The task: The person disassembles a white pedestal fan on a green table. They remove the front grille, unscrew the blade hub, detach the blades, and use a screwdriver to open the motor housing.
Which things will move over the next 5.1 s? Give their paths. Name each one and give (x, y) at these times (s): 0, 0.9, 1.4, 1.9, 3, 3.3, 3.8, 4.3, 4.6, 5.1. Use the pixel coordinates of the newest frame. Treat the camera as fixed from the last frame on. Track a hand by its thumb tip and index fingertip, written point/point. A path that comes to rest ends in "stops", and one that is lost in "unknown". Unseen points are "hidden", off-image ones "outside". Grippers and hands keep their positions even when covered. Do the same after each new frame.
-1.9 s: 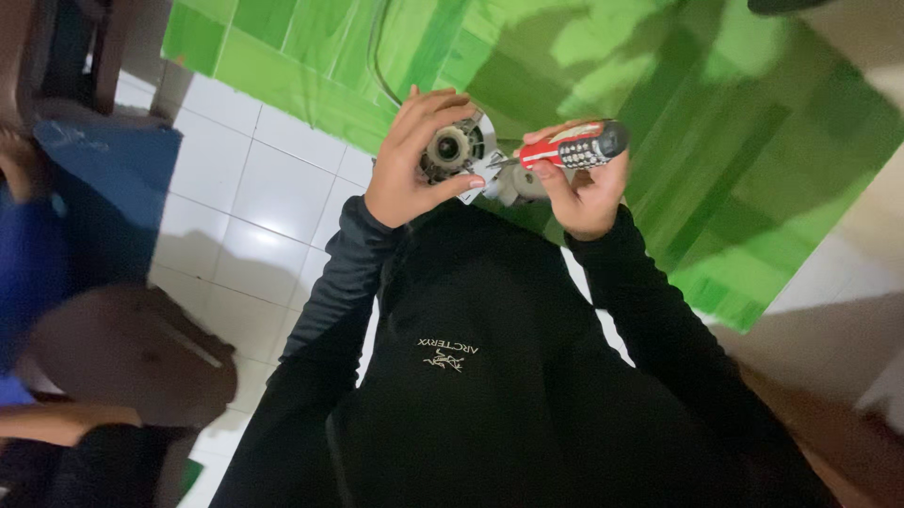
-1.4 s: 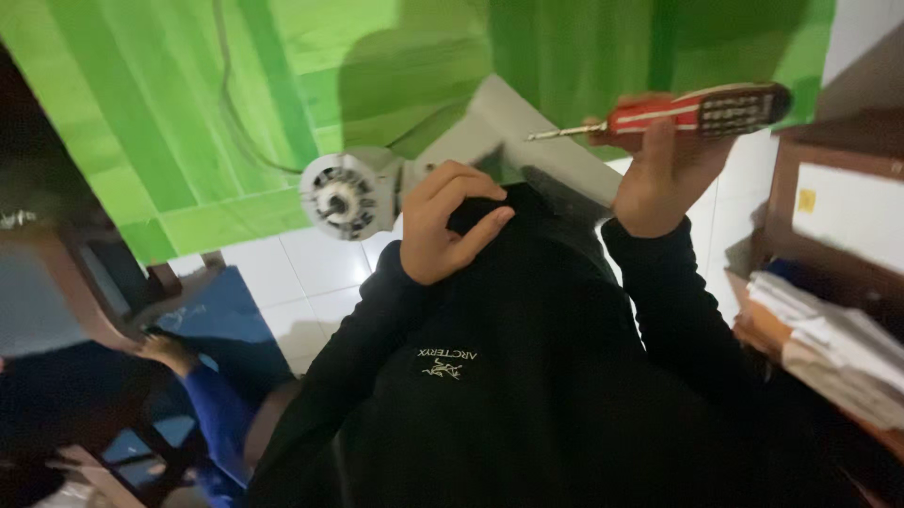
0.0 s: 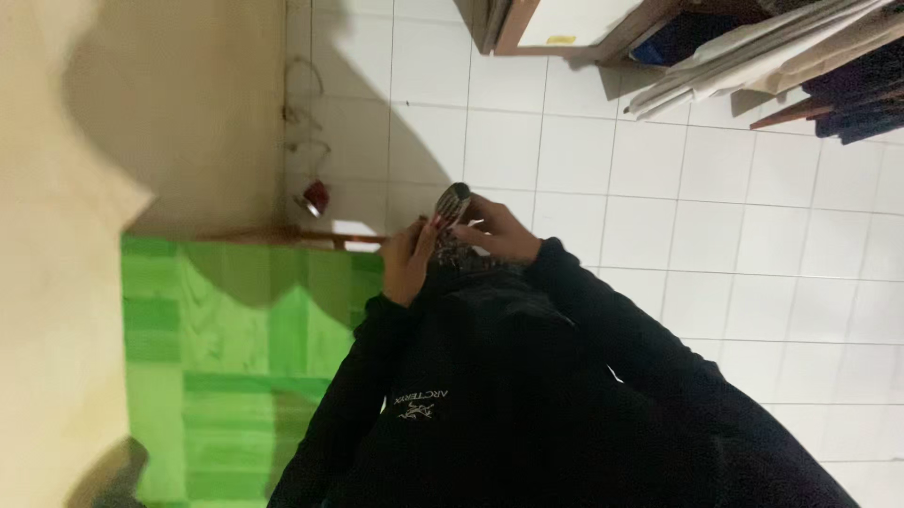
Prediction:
red and black flag-pattern screwdriver: (446, 212) (432, 206) (395, 219) (343, 283) (215, 437) (230, 464) (225, 491) outside outside outside
white fan motor and stand: outside outside outside outside (316, 477) (317, 488) outside outside outside (322, 507)
left hand: (430, 222)/(433, 238) (426, 231)/(431, 231) (426, 257)/(421, 256) (417, 302)/(414, 304) (330, 416)/(296, 497) (326, 420)/(279, 504) (323, 429)/outside (326, 427)/(280, 506) (328, 425)/(286, 501) (328, 409)/(292, 505)
right hand: (455, 232)/(445, 205) (447, 228)/(423, 217) (412, 230)/(393, 235) (355, 290)/(354, 305) (233, 444)/(205, 445) (247, 472)/(227, 470) (258, 493)/(234, 488) outside outside outside

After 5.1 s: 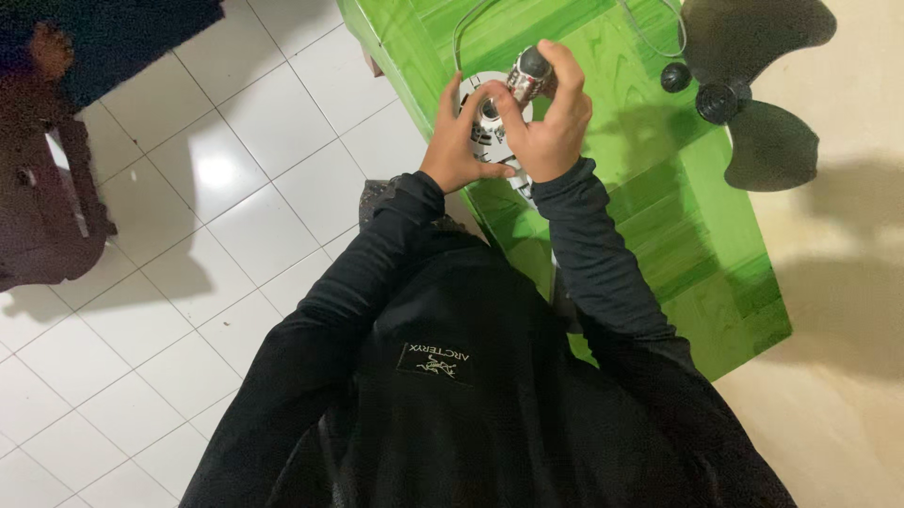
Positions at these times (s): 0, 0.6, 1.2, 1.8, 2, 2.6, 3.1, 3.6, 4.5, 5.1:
red and black flag-pattern screwdriver: (525, 80) (528, 83) (525, 88) (527, 84) (544, 83) (543, 88) (549, 110) (578, 141) (559, 140) (629, 255)
white fan motor and stand: (520, 183) (519, 180) (522, 179) (535, 185) (536, 184) (534, 188) (536, 186) (624, 212) (597, 190) (646, 263)
left hand: (513, 175)/(487, 79) (503, 173)/(485, 83) (497, 170)/(486, 83) (497, 171)/(491, 86) (496, 172)/(492, 84) (499, 172)/(475, 64) (500, 136)/(516, 125) (528, 145)/(545, 132) (519, 116)/(537, 116) (581, 209)/(593, 205)
right hand: (492, 85)/(544, 44) (493, 90)/(551, 47) (490, 100)/(539, 46) (494, 117)/(542, 44) (507, 99)/(567, 43) (524, 104)/(570, 55) (518, 131)/(571, 84) (533, 159)/(590, 127) (494, 161)/(554, 148) (603, 240)/(633, 250)

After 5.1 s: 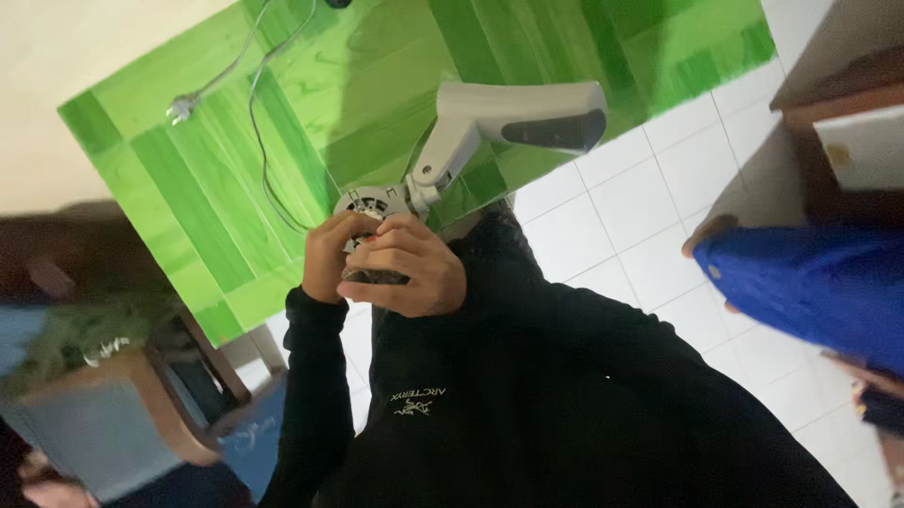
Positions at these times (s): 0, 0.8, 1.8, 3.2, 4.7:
red and black flag-pattern screwdriver: (367, 268) (495, 230) (510, 226) (524, 215) (498, 192)
white fan motor and stand: (441, 158) (533, 148) (548, 153) (562, 159) (550, 130)
left hand: (380, 242)/(377, 229) (460, 218)/(463, 195) (470, 219)/(470, 190) (484, 224)/(494, 183) (463, 209)/(476, 176)
right hand: (353, 295)/(342, 292) (461, 242)/(474, 236) (479, 253)/(515, 234) (510, 225)/(530, 207) (501, 211)/(503, 180)

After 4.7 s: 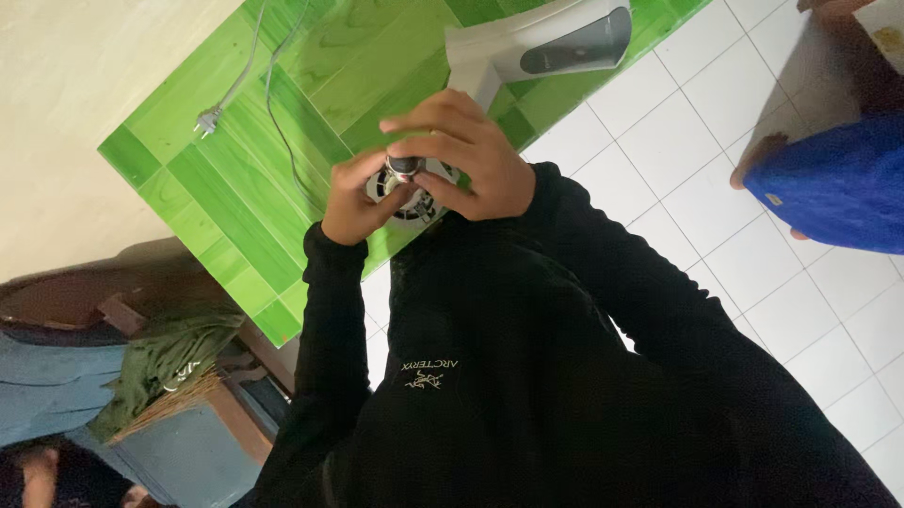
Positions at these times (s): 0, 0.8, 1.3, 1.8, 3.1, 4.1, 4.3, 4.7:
red and black flag-pattern screwdriver: (404, 165) (384, 168) (374, 180) (389, 172) (425, 132) (520, 81) (527, 76) (539, 78)
white fan motor and stand: (470, 85) (466, 82) (468, 83) (471, 74) (468, 71) (462, 85) (460, 83) (451, 84)
left hand: (413, 190)/(410, 155) (410, 177)/(398, 147) (422, 178)/(386, 160) (425, 180)/(397, 158) (417, 187)/(394, 163) (417, 152)/(407, 145) (414, 158)/(412, 155) (407, 157)/(406, 170)
right hand: (419, 182)/(399, 152) (384, 185)/(367, 159) (388, 201)/(366, 175) (394, 214)/(381, 169) (414, 162)/(423, 133) (503, 100)/(509, 82) (509, 97)/(515, 78) (520, 96)/(524, 78)

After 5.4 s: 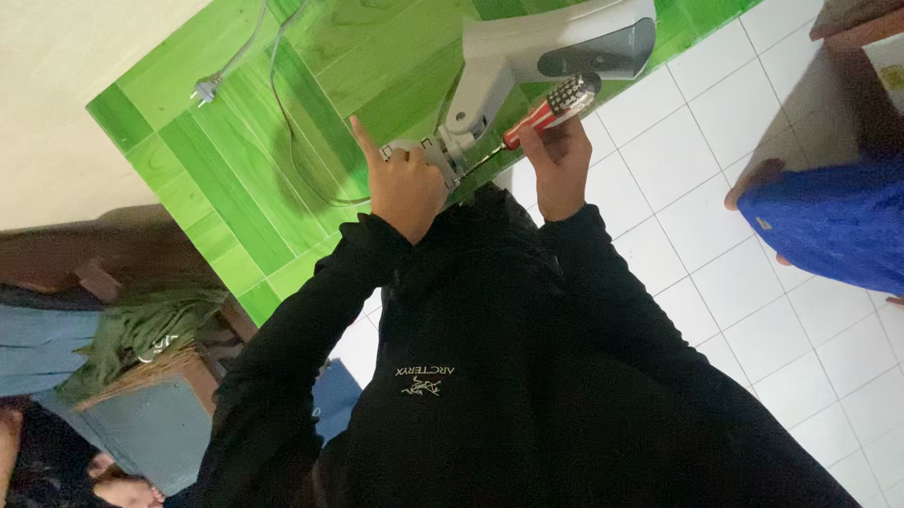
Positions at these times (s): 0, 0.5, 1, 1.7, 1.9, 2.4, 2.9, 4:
red and black flag-pattern screwdriver: (540, 117) (537, 112) (542, 115) (467, 119) (433, 148) (375, 148) (354, 69) (561, 30)
white fan motor and stand: (475, 102) (476, 99) (480, 108) (450, 209) stops
small dark screw: hidden hidden hidden hidden (398, 191) (362, 188) (335, 133) hidden
left hand: (424, 172)/(415, 191) (430, 156)/(422, 164) (426, 166)/(422, 177) (408, 202)/(404, 193) (394, 199)/(390, 190) (359, 198)/(348, 191) (332, 145)/(326, 138) (311, 101)/(300, 101)
right hand: (525, 130)/(530, 118) (522, 127)/(530, 110) (549, 110)/(540, 106) (448, 153)/(444, 139) (413, 185)/(403, 178) (368, 198)/(364, 184) (349, 116)/(355, 99) (557, 33)/(557, 45)

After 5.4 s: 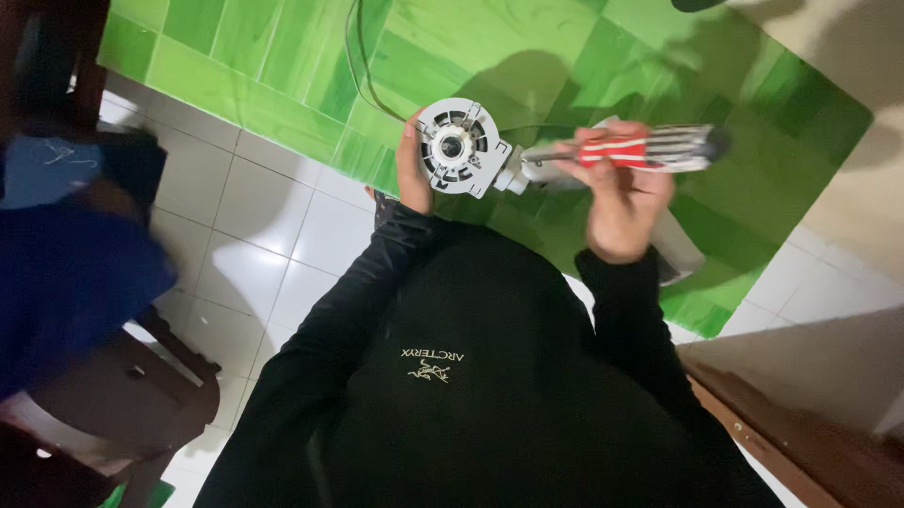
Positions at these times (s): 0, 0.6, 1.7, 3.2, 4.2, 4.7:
red and black flag-pattern screwdriver: (629, 148) (529, 116) (331, 31) (301, 121) (317, 111) (396, 119)
white fan motor and stand: (540, 164) (513, 192) (526, 191) stops
black fan blades: (699, 4) hidden (539, 13) outside stops
left hand: (405, 129)/(431, 112) (426, 148)/(430, 121) (364, 36)/(340, 40) (326, 116)/(310, 122) (337, 111)/(314, 119) (442, 129)/(436, 73)
right hand: (596, 160)/(612, 125) (500, 134)/(517, 103) (526, 140)/(544, 58) (636, 53)/(636, 40) (655, 15)/outside (439, 170)/(441, 118)

